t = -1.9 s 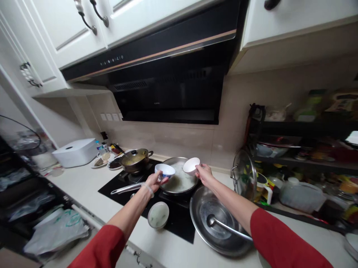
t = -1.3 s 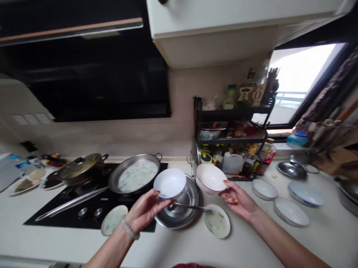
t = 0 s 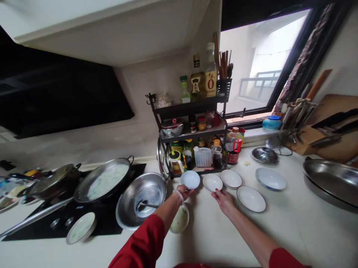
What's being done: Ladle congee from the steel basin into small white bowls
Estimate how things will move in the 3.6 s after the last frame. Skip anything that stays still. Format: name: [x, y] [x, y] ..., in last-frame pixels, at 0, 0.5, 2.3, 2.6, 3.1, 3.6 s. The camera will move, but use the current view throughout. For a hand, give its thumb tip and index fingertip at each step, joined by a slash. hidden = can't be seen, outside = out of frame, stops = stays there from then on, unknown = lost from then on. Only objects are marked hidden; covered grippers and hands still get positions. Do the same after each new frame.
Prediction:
small white bowl: [81, 229] [81, 229] [79, 226] [69, 232] [53, 243] [50, 235]
wide white bowl: [180, 219] [180, 219] [179, 195] [156, 186] [126, 171] [122, 168]
right hand: [212, 189]/[218, 189] [188, 228]/[189, 215] [173, 206]/[178, 198] [150, 194]/[153, 188] [122, 173]/[122, 172] [112, 171]/[115, 162]

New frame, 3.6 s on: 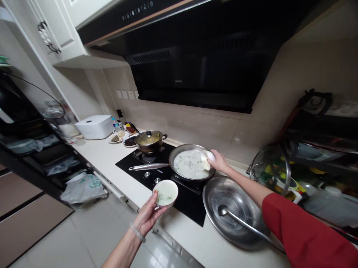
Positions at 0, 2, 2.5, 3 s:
small white bowl: [165, 193] [194, 156] [224, 181] [287, 233]
wide white bowl: [208, 159] hidden outside outside
left hand: [159, 193]/[159, 189] [192, 166]/[196, 155] unknown

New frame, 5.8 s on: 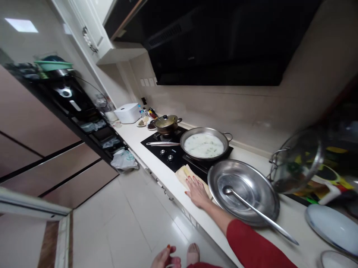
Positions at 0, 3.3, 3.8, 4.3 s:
left hand: [173, 238]/[177, 246] [197, 217]/[194, 219] [200, 213]/[199, 215] [220, 212]/[214, 214]

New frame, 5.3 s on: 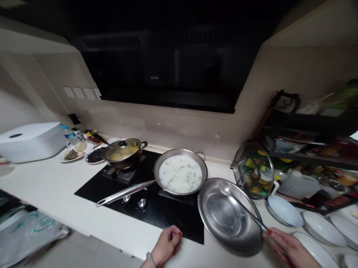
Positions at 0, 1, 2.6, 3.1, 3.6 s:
steel ladle: [244, 208] [200, 178] [240, 216] [205, 179] [202, 181]
left hand: [184, 231]/[180, 237] [162, 236]/[159, 241] [170, 221]/[169, 226] [145, 187]/[147, 178] [142, 184]/[145, 181]
right hand: [263, 225]/[262, 233] [212, 184]/[205, 182] [266, 251]/[250, 231] [222, 195]/[215, 185] [215, 186]/[209, 184]

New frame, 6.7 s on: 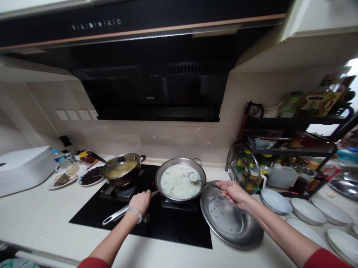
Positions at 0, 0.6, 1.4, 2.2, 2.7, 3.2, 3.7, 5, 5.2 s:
steel ladle: [205, 182] [242, 214] [206, 184] [201, 187] [201, 189] [203, 189] [237, 206] [246, 218] [244, 205]
wide steel basin: [231, 215] [231, 215] [231, 215] [231, 215] [231, 215] [231, 215] [231, 215] [232, 221] [233, 222]
left hand: [146, 196]/[148, 195] [146, 196]/[148, 195] [147, 197]/[148, 195] [147, 196]/[148, 195] [147, 197]/[148, 195] [147, 198]/[148, 195] [171, 209]/[171, 204] [206, 213]/[204, 208] [206, 213]/[202, 208]
right hand: [220, 187]/[215, 185] [262, 225]/[253, 222] [220, 193]/[213, 188] [210, 188]/[209, 189] [215, 191]/[211, 191] [219, 193]/[215, 191] [261, 217]/[253, 214] [275, 246]/[258, 229] [267, 227]/[256, 215]

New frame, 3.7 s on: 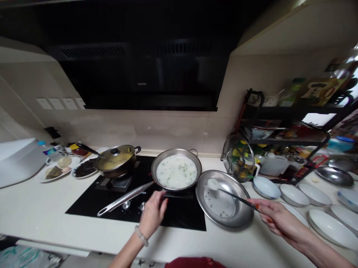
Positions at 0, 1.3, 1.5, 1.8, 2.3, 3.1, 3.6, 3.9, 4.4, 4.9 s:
steel ladle: [231, 194] [239, 204] [238, 193] [206, 176] [192, 179] [195, 176] [196, 175] [197, 175] [229, 198] [232, 201]
wide steel basin: [224, 199] [225, 207] [226, 208] stops
left hand: [167, 198]/[168, 194] [201, 200]/[200, 195] [201, 200]/[198, 196] [202, 201]/[198, 197] [201, 207]/[199, 207] [153, 185]/[149, 175] [143, 191]/[141, 187] stops
right hand: [254, 204]/[246, 201] [264, 228]/[250, 213] [258, 212]/[248, 201] [221, 186]/[215, 180] [202, 181]/[197, 182] [208, 178]/[204, 178] [208, 177]/[205, 177] [213, 179]/[209, 178] [250, 205]/[242, 204] [256, 231]/[244, 215]

